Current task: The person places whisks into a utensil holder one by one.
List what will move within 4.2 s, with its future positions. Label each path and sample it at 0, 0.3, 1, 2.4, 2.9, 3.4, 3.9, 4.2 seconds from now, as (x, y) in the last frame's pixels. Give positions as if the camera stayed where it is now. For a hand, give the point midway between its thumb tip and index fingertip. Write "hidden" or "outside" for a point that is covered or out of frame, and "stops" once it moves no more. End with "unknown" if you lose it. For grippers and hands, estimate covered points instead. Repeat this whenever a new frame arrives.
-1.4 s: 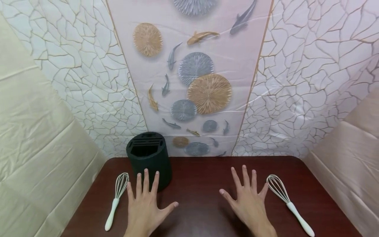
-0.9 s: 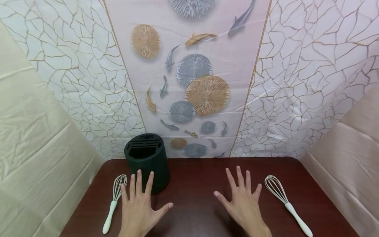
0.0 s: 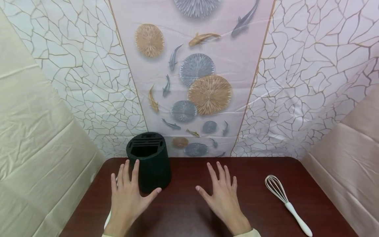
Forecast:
left hand: (153, 173) (149, 169) (142, 155) (145, 145) (141, 146) (141, 148) stops
right hand: (206, 174) (206, 172) (196, 169) (169, 158) (165, 152) (162, 147) stops

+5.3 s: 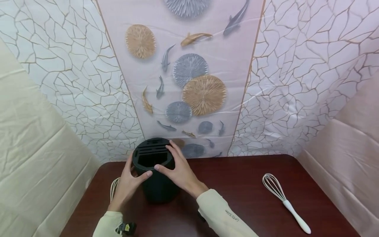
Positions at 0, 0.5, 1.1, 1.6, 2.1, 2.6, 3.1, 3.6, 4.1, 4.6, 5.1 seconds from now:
dark green utensil holder: (156, 171) (168, 172) (181, 174) (193, 174) (201, 172) (205, 170) stops
left hand: (148, 158) (160, 159) (175, 161) (184, 161) (194, 158) (198, 155) (197, 155) (196, 155) (180, 161) (157, 168) (147, 172)
right hand: (165, 154) (178, 155) (193, 158) (203, 158) (212, 155) (216, 153) stops

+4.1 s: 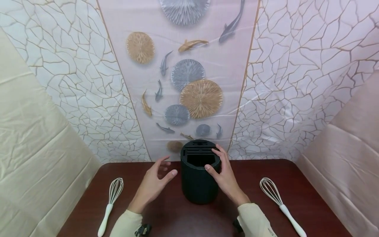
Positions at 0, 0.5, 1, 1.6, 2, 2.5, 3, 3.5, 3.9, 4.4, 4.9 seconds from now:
white whisk: (110, 205) (110, 205) (110, 205) (110, 205) (110, 205) (116, 203) (121, 203) (120, 201) (122, 198) (129, 193) (137, 187)
left hand: (177, 162) (154, 169) (145, 173) (133, 182) (126, 187) (120, 195) (124, 201) (126, 198) (127, 193) (134, 189) (142, 184)

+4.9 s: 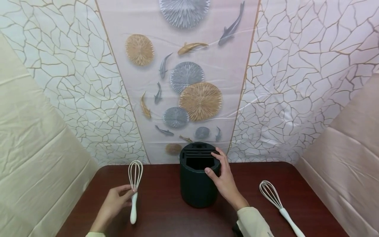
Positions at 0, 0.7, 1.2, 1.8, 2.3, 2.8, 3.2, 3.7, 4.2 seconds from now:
white whisk: (135, 192) (145, 186) (153, 178) (161, 172) (164, 166) (168, 158) (173, 150) (178, 145) (182, 139)
left hand: (141, 187) (152, 181) (159, 174) (166, 168) (170, 162) (174, 154) (179, 147) (183, 140) (188, 134)

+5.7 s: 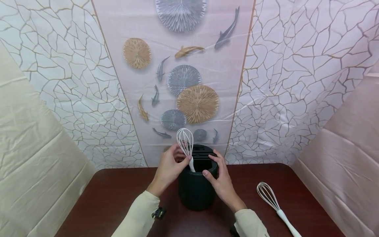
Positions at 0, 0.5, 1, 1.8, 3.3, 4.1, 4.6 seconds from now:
left hand: (193, 151) (194, 150) (193, 153) (192, 154) (195, 158) (194, 160) (196, 161)

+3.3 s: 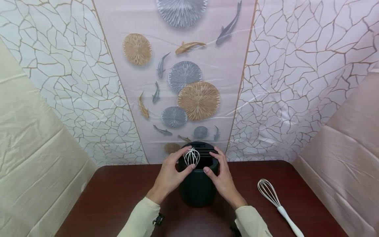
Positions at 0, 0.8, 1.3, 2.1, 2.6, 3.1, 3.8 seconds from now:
right hand: (210, 159) (210, 159) (210, 159) (217, 156) (230, 165) (243, 176) (260, 187)

